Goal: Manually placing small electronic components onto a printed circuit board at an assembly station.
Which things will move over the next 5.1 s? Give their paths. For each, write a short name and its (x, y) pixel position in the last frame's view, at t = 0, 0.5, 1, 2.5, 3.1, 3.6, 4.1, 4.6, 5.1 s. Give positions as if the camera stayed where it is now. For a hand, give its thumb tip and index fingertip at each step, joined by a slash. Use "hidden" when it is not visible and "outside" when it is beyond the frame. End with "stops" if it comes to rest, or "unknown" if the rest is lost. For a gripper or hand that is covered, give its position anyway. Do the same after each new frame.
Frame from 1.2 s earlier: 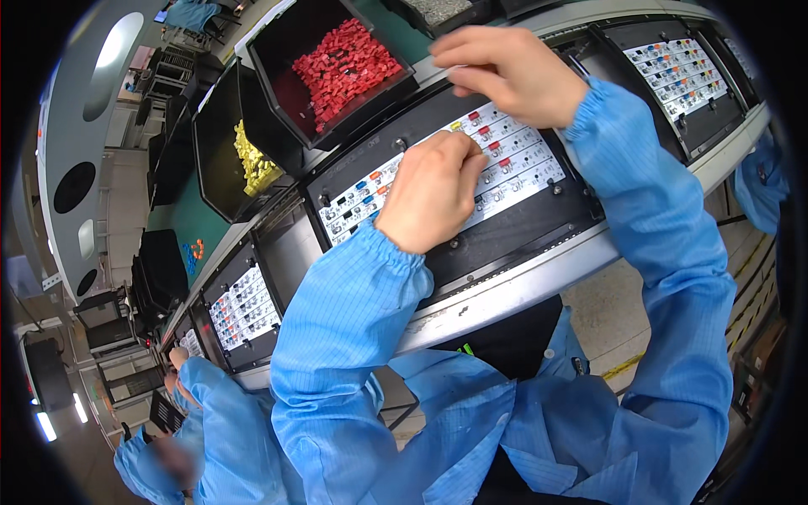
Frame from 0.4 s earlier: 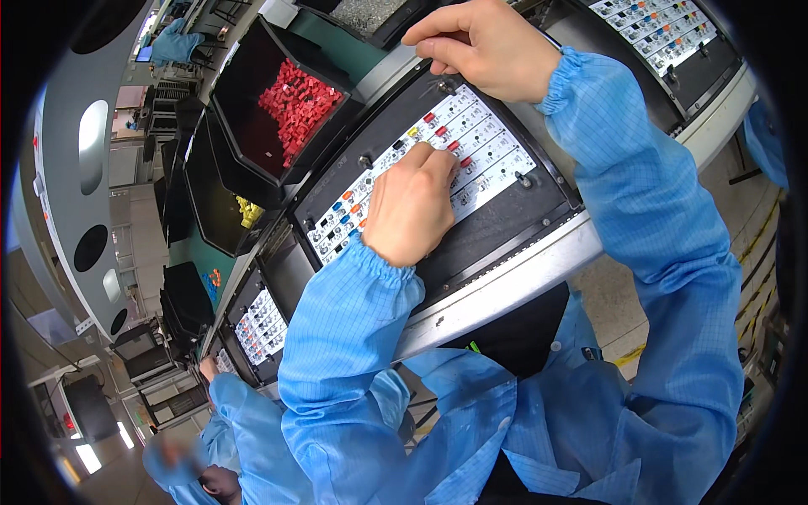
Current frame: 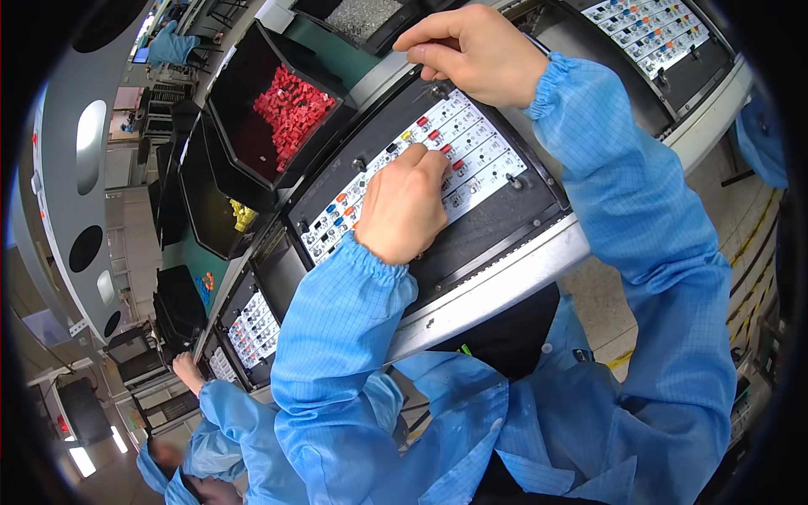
left hand: (435, 178)/(442, 170) (431, 180)/(433, 176) (435, 175)/(439, 169) (432, 184)/(446, 168) (232, 160)/(228, 149) (244, 188)/(238, 183) (256, 195)/(247, 190) (250, 190)/(245, 185) (241, 186)/(235, 183)
right hand: (413, 54)/(403, 50) (408, 54)/(397, 51) (418, 42)/(408, 36) (420, 35)/(410, 32) (447, 58)/(431, 48) (498, 144)/(491, 135) (495, 134)/(484, 127) (476, 121)/(464, 109) (511, 160)/(498, 153)

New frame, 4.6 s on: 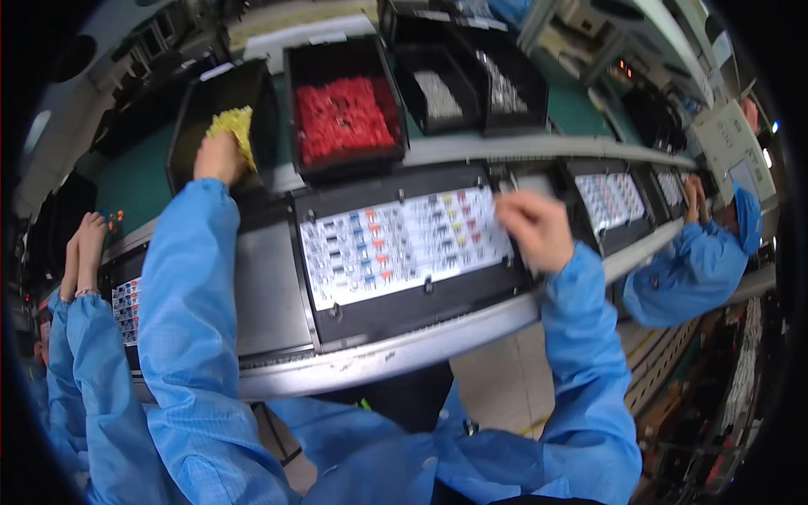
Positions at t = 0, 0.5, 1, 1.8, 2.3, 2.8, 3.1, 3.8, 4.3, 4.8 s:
small yellow connector: hidden hidden hidden (204, 162) (377, 324) (455, 273) (485, 252) (471, 250) stops
left hand: (234, 156)/(229, 148) (227, 145)/(220, 139) (221, 144)/(217, 139) (223, 157)/(222, 143) (365, 326)/(388, 312) (407, 356)/(413, 328) (433, 369)/(435, 350) (428, 374)/(429, 364) (426, 376)/(425, 367) (422, 376)/(421, 368)
right hand: (502, 212)/(496, 201) (496, 247)/(490, 239) (488, 247)/(482, 242) (503, 240)/(499, 230) (408, 331)/(389, 304) (429, 333)/(415, 319) (498, 258)/(489, 249) (488, 250)/(464, 226) stops

